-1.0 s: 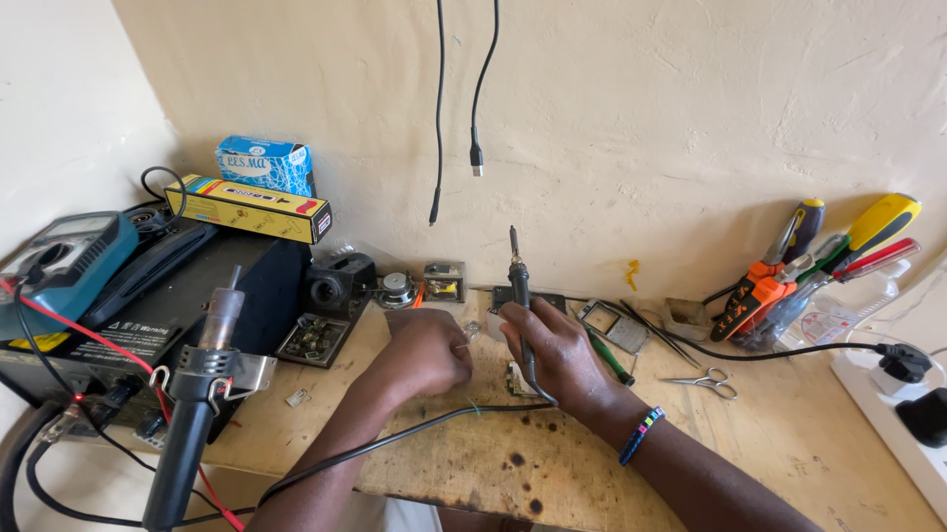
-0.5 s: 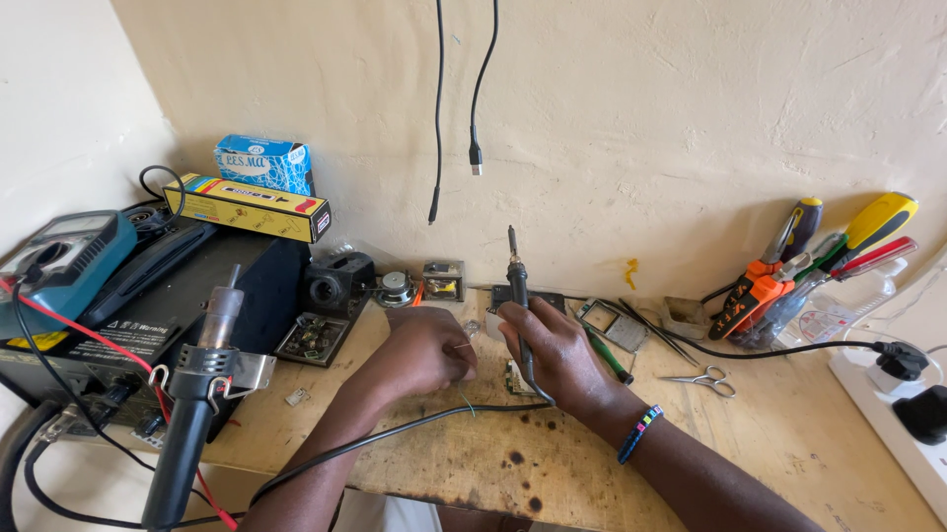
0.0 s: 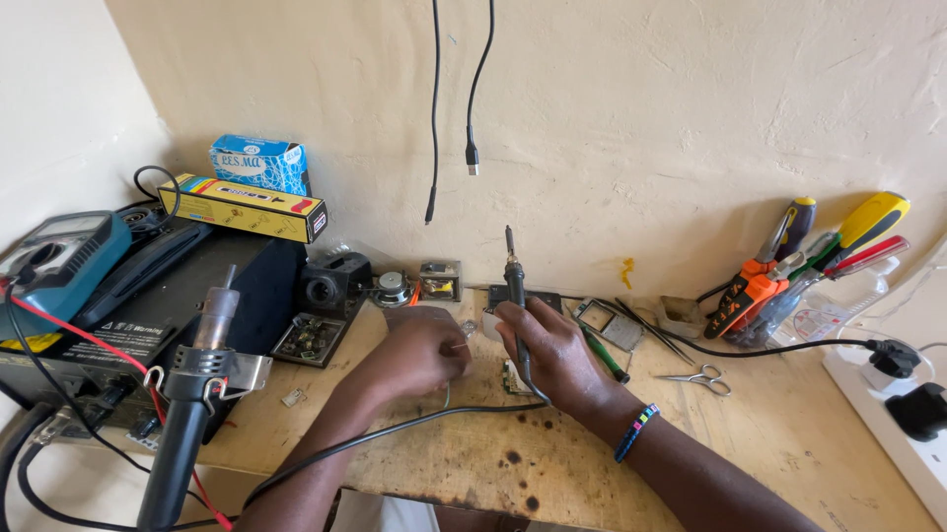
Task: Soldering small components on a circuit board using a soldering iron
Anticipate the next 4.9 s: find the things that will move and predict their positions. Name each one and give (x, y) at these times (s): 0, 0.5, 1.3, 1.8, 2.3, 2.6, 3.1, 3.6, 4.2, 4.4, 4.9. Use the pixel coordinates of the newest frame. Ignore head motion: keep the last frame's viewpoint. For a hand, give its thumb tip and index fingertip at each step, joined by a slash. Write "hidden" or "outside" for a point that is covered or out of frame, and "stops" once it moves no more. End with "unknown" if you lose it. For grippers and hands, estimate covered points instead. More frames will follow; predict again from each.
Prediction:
black corded soldering iron: (516, 294) (514, 296) (516, 295) (507, 302) (503, 301) (504, 300) (503, 302) (524, 297) (549, 237) (545, 242) (545, 280)
thin wire piece: (460, 349) (460, 348) (457, 310) (468, 321) (475, 320) (476, 321) (473, 323) (485, 332) stops
left hand: (468, 361)/(470, 362) (472, 361)/(469, 363) (457, 287)/(462, 284) (468, 302)/(462, 316) (470, 311)/(473, 308) (471, 318)/(471, 317) (476, 325)/(473, 326) (478, 326)/(474, 330) (480, 324)/(476, 329) (481, 320)/(478, 328) (475, 323)/(476, 336)
right hand: (505, 325)/(493, 312) (503, 325)/(493, 313) (498, 328)/(490, 313) (492, 337)/(486, 318) (490, 334)/(481, 317) (490, 335)/(483, 316) (490, 334)/(481, 315) (509, 314)/(500, 288) (527, 242)/(531, 232) (539, 236)/(533, 239) (527, 289)/(532, 279)

